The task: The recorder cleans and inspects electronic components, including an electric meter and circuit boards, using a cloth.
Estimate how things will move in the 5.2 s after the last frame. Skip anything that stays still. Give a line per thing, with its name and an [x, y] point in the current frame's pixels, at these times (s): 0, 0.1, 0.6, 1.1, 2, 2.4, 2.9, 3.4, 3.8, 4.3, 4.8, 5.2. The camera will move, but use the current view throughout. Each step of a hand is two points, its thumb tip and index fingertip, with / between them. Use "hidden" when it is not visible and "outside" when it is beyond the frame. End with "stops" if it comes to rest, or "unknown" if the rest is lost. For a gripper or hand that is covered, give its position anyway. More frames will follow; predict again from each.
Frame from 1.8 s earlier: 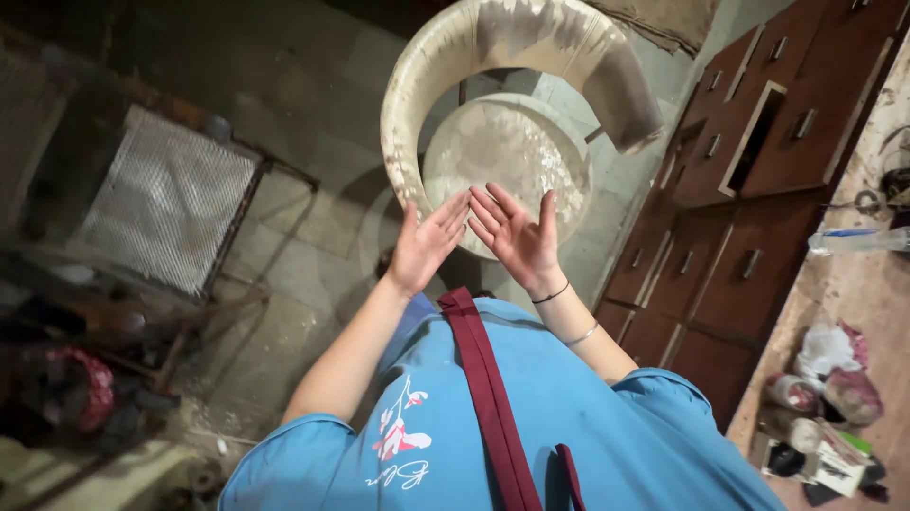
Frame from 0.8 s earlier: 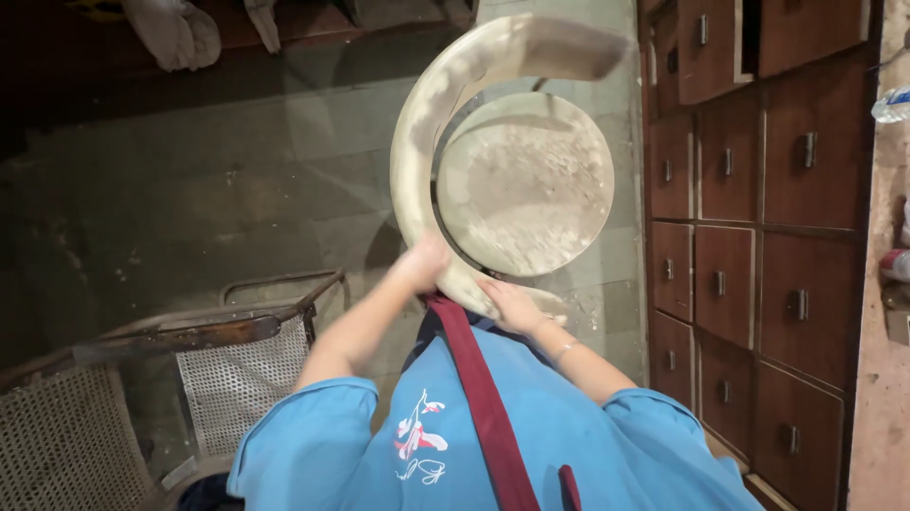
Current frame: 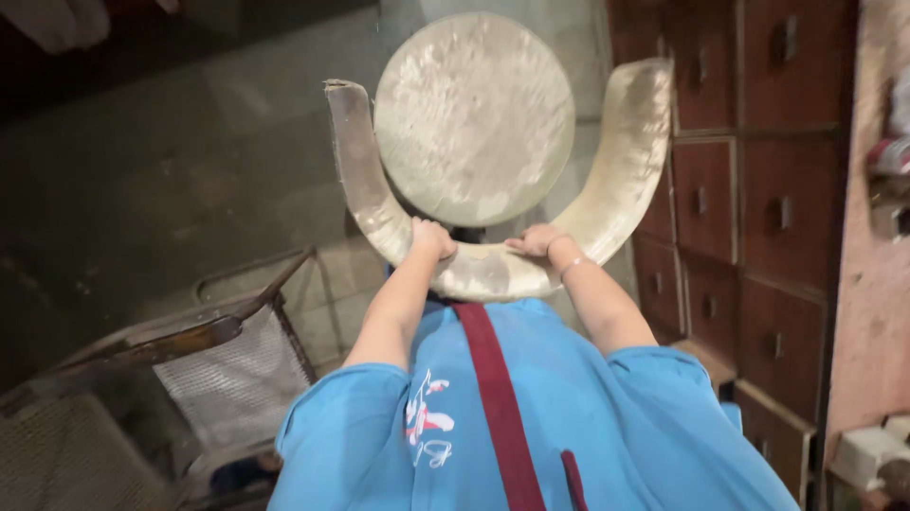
cream chair with curved backrest: [481, 149] [478, 149] [478, 137] [459, 141] [348, 148] [202, 128] [96, 83] [74, 82] [82, 84] [58, 81] [28, 67] [34, 71]
left hand: [453, 245]/[440, 238] [461, 248]/[440, 240] [427, 265]/[452, 242] [412, 254]/[419, 242] [222, 231]/[227, 225] [169, 273]/[173, 267] [142, 186]/[134, 172] [125, 186]/[119, 166] [124, 196]/[119, 179] [41, 213]/[41, 196] [10, 199]/[7, 180] outside
right hand: [501, 243]/[516, 242] [499, 246]/[523, 241] [535, 292]/[532, 238] [460, 293]/[446, 250] [253, 274]/[245, 240] [204, 283]/[176, 258] [172, 161]/[146, 142] [164, 152]/[111, 135] [127, 177]/[90, 148] [69, 198]/[60, 168] [34, 165]/[12, 151] [44, 194]/[26, 170]

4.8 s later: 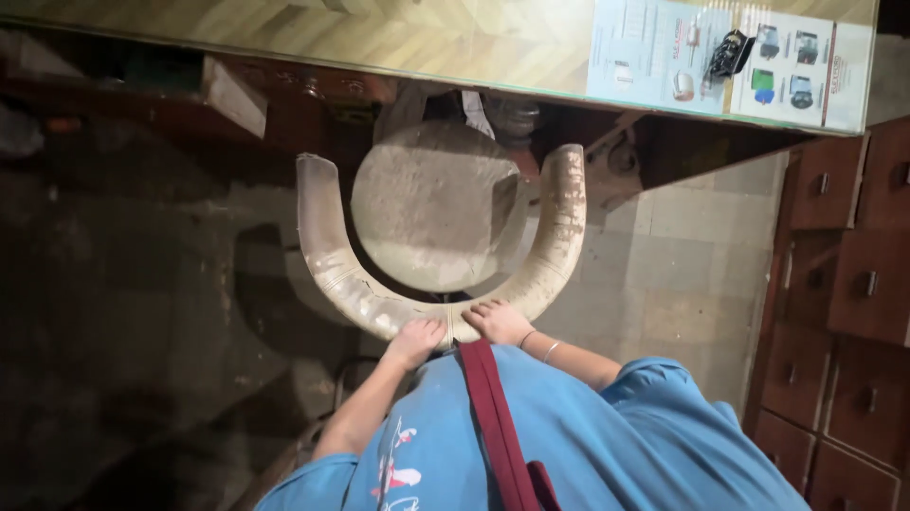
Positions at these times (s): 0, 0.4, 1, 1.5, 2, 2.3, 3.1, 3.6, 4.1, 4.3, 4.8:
left hand: [435, 337]/[442, 324] [422, 343]/[430, 331] [385, 335]/[398, 316] [422, 345]/[430, 327] [679, 306]/[714, 286] [885, 284]/[887, 315] outside outside outside outside outside
right hand: [475, 328]/[464, 311] [460, 344]/[453, 320] [442, 366]/[430, 320] [502, 348]/[479, 323] [880, 320]/[753, 282] outside outside outside outside outside outside

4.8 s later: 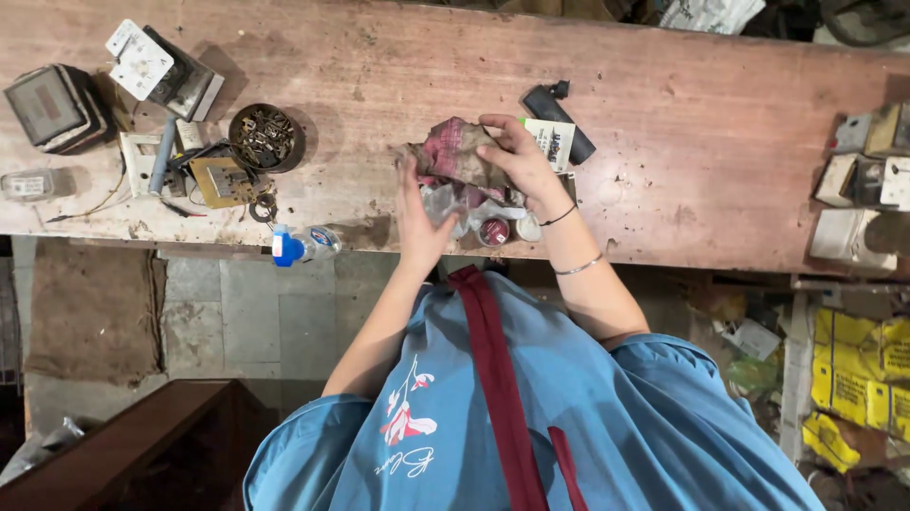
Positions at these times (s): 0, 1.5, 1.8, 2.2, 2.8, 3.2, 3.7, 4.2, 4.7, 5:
pink checked cloth: [458, 153] [435, 124] [425, 93] [424, 106] [424, 117] [417, 100] [470, 143] [470, 166] [566, 126] [577, 127]
white plastic bag: [455, 209] [455, 209] [455, 209] [455, 209] [455, 209] [455, 209] [455, 209] [455, 209] [467, 198] [431, 150]
left hand: [462, 211]/[416, 160] [466, 184]/[394, 124] [360, 122]/[351, 94] [358, 165]/[367, 141] [372, 135]/[373, 104] [404, 136]/[392, 117] [436, 145]/[415, 95] [450, 196]/[466, 158] [443, 191]/[450, 180] [383, 120]/[399, 112]
right hand: [480, 146]/[485, 116] [446, 106]/[451, 104] [491, 24]/[500, 25] [572, 82]/[574, 80] [480, 111]/[486, 85] [427, 175]/[424, 105] [475, 109]/[462, 96] [472, 205]/[462, 129] [570, 134]/[578, 110] [581, 134]/[591, 110]

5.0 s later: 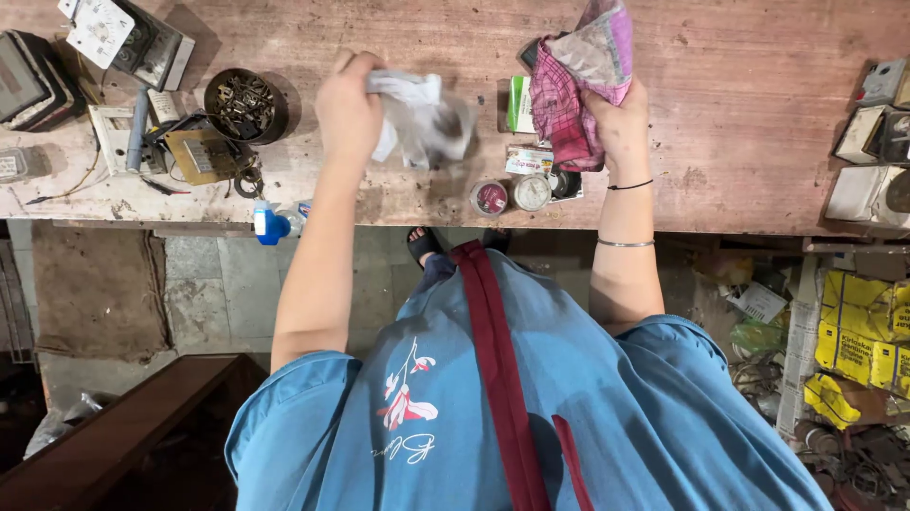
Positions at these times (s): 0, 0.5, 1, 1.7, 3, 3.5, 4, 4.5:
pink checked cloth: [580, 85] [534, 105] [505, 123] stops
small jar with maroon lid label: [491, 197] [492, 199] [453, 172] [459, 183] [448, 203] [438, 213] [419, 204] [430, 232]
left hand: [367, 84]/[384, 74] [496, 228]/[498, 173] [464, 178]/[434, 157] [465, 176]/[433, 171] [466, 221]/[392, 173] [469, 235]/[383, 191] [433, 229]/[371, 188] [422, 242]/[425, 191]
right hand: [584, 93]/[595, 65] [542, 107]/[557, 71] [461, 194]/[456, 155] [479, 167]/[461, 162] [457, 164]/[434, 187] [435, 172]/[411, 195] [432, 169]/[408, 189] [427, 185]/[406, 205]

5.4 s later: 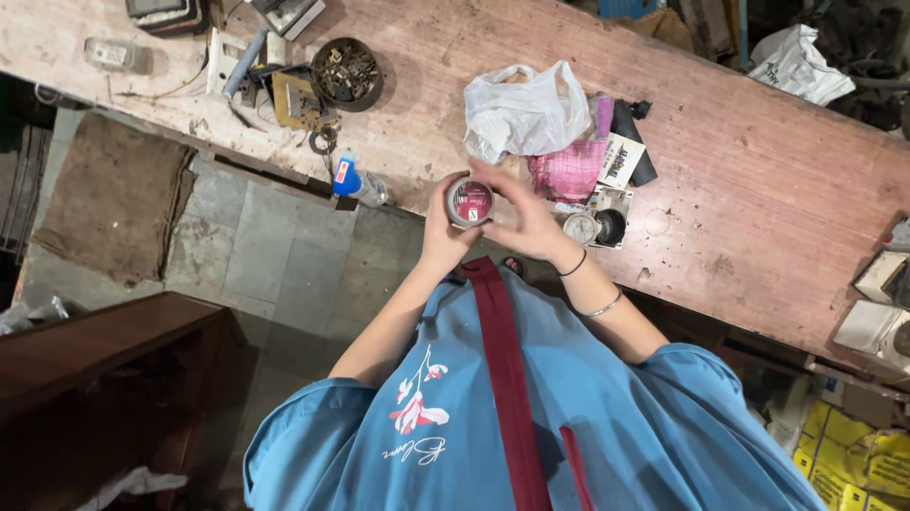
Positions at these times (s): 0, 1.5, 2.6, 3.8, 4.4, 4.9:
pink checked cloth: [572, 163] [572, 163] [572, 163] [624, 156] [576, 170] [610, 169]
small jar with maroon lid label: [469, 202] [441, 159] [411, 169] [520, 193] [555, 212] [569, 210]
clear spray bottle with blue nozzle: [358, 183] [504, 210] [493, 176] [469, 153] stops
left hand: [484, 227]/[458, 174] [440, 160]/[426, 143] [404, 168]/[395, 149] [527, 216]/[514, 167] [551, 225]/[553, 182] [579, 240]/[566, 179]
right hand: [488, 213]/[485, 166] [480, 205]/[494, 199] [466, 180]/[482, 156] [619, 177]/[633, 168] [596, 157]/[589, 154] [648, 156]/[596, 143]

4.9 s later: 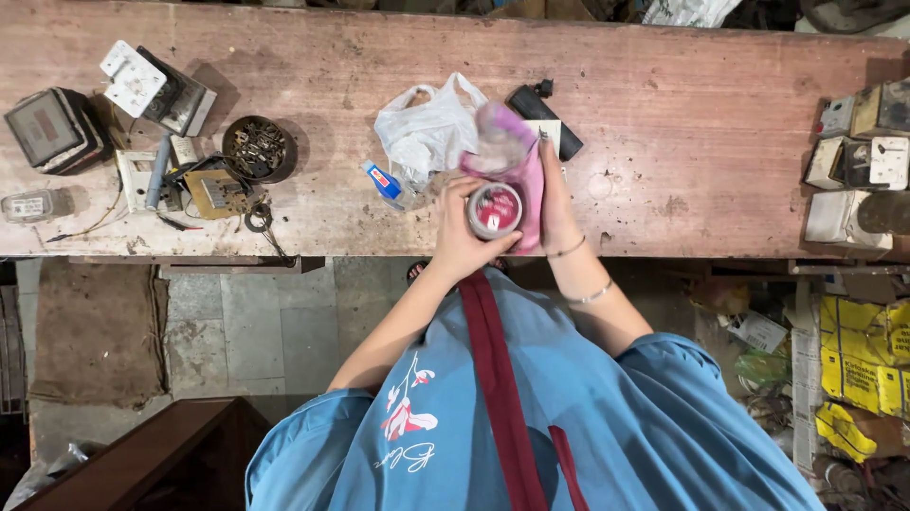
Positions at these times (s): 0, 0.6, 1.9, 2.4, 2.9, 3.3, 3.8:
pink checked cloth: [512, 163] [492, 169] [492, 194] [554, 215] [652, 276] [662, 266] [642, 241]
small jar with maroon lid label: [495, 210] [487, 202] [481, 209] [530, 223] [631, 222] [632, 223] hidden
left hand: [516, 234]/[480, 184] [499, 233]/[465, 175] [494, 223]/[460, 197] [534, 238]/[519, 196] [612, 242]/[631, 204] [607, 234]/[637, 211] [555, 241]/[541, 204]
right hand: [543, 138]/[495, 141] [538, 164]/[489, 159] [489, 204]/[477, 188] [522, 226]/[538, 209] [707, 281]/[665, 257] [715, 270]/[670, 252] [692, 240]/[649, 223]

